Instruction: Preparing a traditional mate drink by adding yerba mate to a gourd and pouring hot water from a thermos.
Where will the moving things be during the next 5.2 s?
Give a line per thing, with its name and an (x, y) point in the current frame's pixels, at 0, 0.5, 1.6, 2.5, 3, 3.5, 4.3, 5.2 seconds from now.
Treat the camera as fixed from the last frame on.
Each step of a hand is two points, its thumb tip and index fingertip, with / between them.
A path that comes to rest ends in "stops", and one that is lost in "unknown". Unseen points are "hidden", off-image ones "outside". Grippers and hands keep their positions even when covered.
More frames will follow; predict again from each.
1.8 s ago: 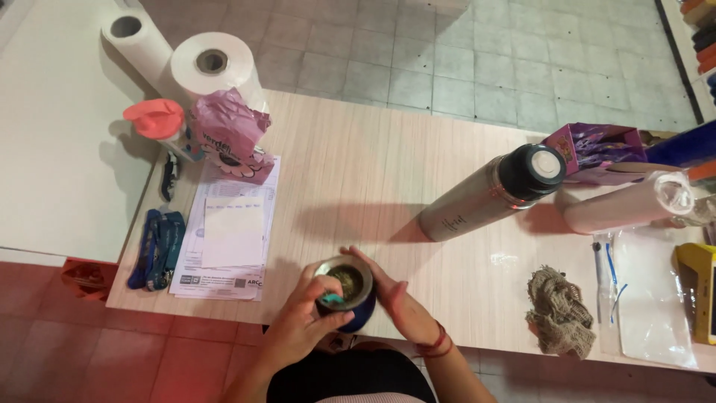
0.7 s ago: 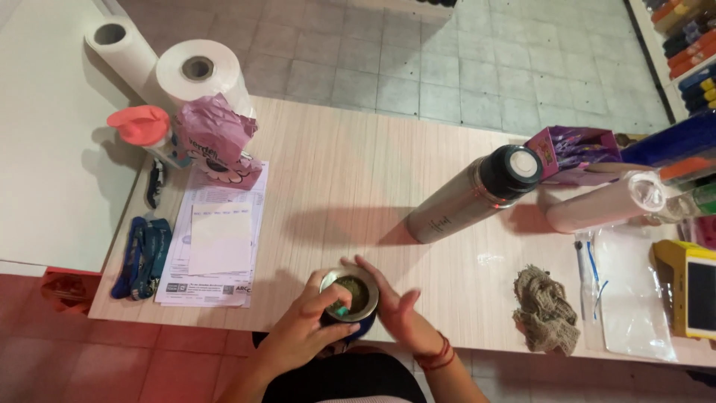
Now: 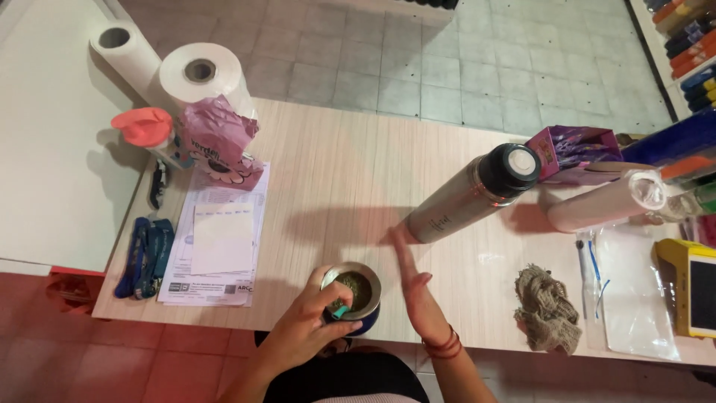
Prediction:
blue metal-rimmed mate gourd with teal straw: (351, 297) (352, 293) (351, 280) (357, 281) (358, 285) (364, 290) (371, 310) (355, 278)
left hand: (359, 326)/(347, 311) (361, 319)/(349, 302) (361, 309)/(349, 294) (364, 310)/(362, 291) (364, 317)/(367, 299) (369, 324)/(364, 308) (339, 333)/(363, 330) (348, 305)/(355, 296)
right hand: (404, 278)/(373, 254) (426, 264)/(371, 253) (411, 283)/(380, 251) (359, 349)/(353, 300) (363, 350)/(355, 305) (385, 338)/(373, 302) (415, 285)/(362, 282) (393, 323)/(370, 284)

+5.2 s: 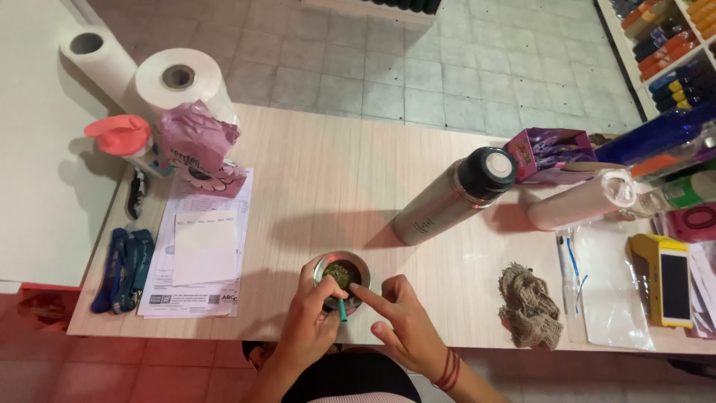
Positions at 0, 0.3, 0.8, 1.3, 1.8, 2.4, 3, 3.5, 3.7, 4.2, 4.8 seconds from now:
blue metal-rimmed mate gourd with teal straw: (341, 281) (330, 270) (327, 267) (269, 261) (279, 268) (174, 275) (269, 286) (336, 289) (330, 284) (316, 281) (290, 262)
crumpled beige cleaning rag: (529, 306) (529, 306) (518, 297) (319, 255) (399, 342) (379, 279) (371, 324) (459, 308) stops
left hand: (334, 308)/(341, 299) (332, 303)/(333, 292) (335, 292)/(323, 283) (280, 288)/(268, 282) (280, 295)/(265, 284) (193, 306)/(166, 303) (289, 309)/(277, 301) (340, 318)/(325, 303) (339, 312)/(323, 299) (320, 310)/(320, 301) (292, 297)/(297, 264)
right hand: (378, 324)/(356, 286) (425, 310)/(423, 296) (521, 309)/(526, 313) (309, 282)/(310, 256) (392, 355)/(391, 352) (376, 297)/(382, 274) (373, 338)/(375, 336) (395, 304)/(387, 255) (391, 289)/(369, 242) (348, 261)/(344, 249) (304, 279)/(313, 241)

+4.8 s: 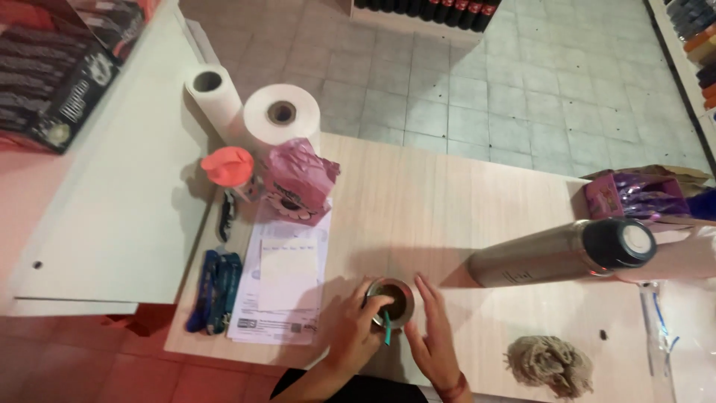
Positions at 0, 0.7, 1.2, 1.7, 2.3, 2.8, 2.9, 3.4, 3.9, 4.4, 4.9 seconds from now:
pink yerba mate bag: (299, 182) (304, 183) (307, 205) (492, 277) (468, 316) (494, 359) (500, 364) (505, 350) (501, 345) (494, 342) (494, 339)
left hand: (380, 334)/(389, 302) (300, 161)/(296, 130) (307, 192)/(308, 175) (436, 285)/(417, 284) (398, 308)/(389, 297) (388, 352)/(389, 320) (383, 329)/(381, 318) (318, 288)/(333, 289) (296, 292)/(312, 288) (299, 300)/(312, 293) (293, 300)/(309, 293)
right hand: (406, 323)/(411, 283) (387, 324)/(385, 320) (431, 335)/(441, 316) (457, 280)/(447, 257) (545, 358)/(531, 321) outside/(582, 372) outside/(597, 379) (574, 387)/(605, 352) (556, 374)/(600, 330) (547, 376)/(594, 327) (546, 373)/(593, 327)

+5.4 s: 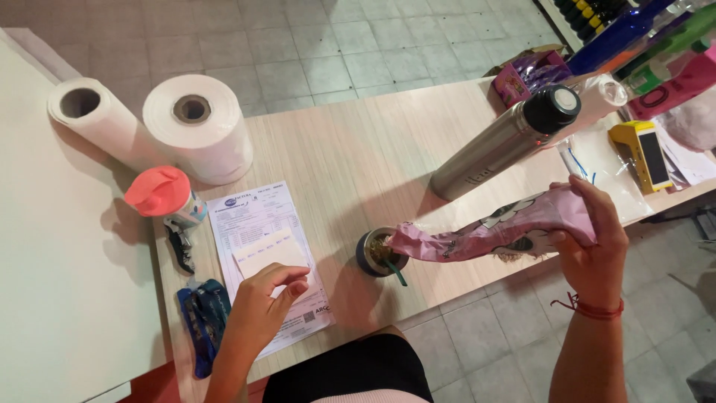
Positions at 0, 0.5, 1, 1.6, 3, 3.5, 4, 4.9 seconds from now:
pink yerba mate bag: (496, 229) (498, 230) (491, 233) (493, 235) (498, 236) (492, 239) (502, 244) (494, 240)
left hand: (306, 282)/(310, 272) (312, 282)/(313, 273) (313, 283)/(315, 274) (319, 285)/(316, 275) (322, 287)/(320, 279) (325, 290)/(323, 280) (328, 294)/(326, 285) (488, 311)/(478, 288)
right hand: (555, 229)/(572, 182) (560, 228)/(574, 184) (548, 233)/(567, 182) (550, 232)/(570, 185) (564, 235)/(574, 194) (557, 234)/(568, 195) (567, 244)/(576, 208) (492, 254)/(451, 245)

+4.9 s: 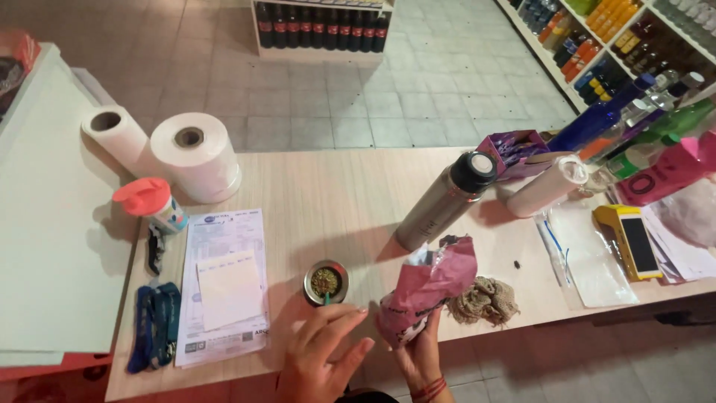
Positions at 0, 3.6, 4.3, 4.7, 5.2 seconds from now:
blue metal-rimmed mate gourd with teal straw: (327, 283) (327, 283) (332, 287) (334, 286) (351, 290)
pink yerba mate bag: (428, 289) (216, 221) stops
left hand: (369, 339)/(363, 315) outside (331, 307)/(334, 300) (337, 304)/(342, 297) (356, 304)/(352, 292)
right hand: (435, 307)/(402, 293) outside (348, 314)/(357, 280) (346, 313)/(341, 302) (395, 268)/(358, 256)

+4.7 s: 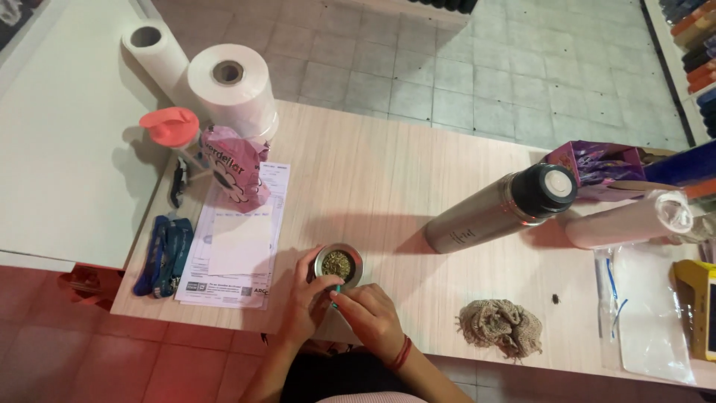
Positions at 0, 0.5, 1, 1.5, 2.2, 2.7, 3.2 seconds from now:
blue metal-rimmed mate gourd with teal straw: (338, 268) (355, 275) (363, 267) (363, 252) stops
left hand: (335, 288)/(342, 283) (355, 294)/(353, 281) (362, 290)/(360, 277) (355, 283)/(359, 273) (365, 278)/(364, 266) (368, 279)/(366, 267) (371, 278)/(364, 267)
right hand: (340, 303)/(337, 291) (406, 270)/(371, 244) (411, 251)/(392, 227) (395, 249)/(377, 229) (399, 260)/(383, 237) (418, 264)/(396, 224) (407, 271)/(399, 239)

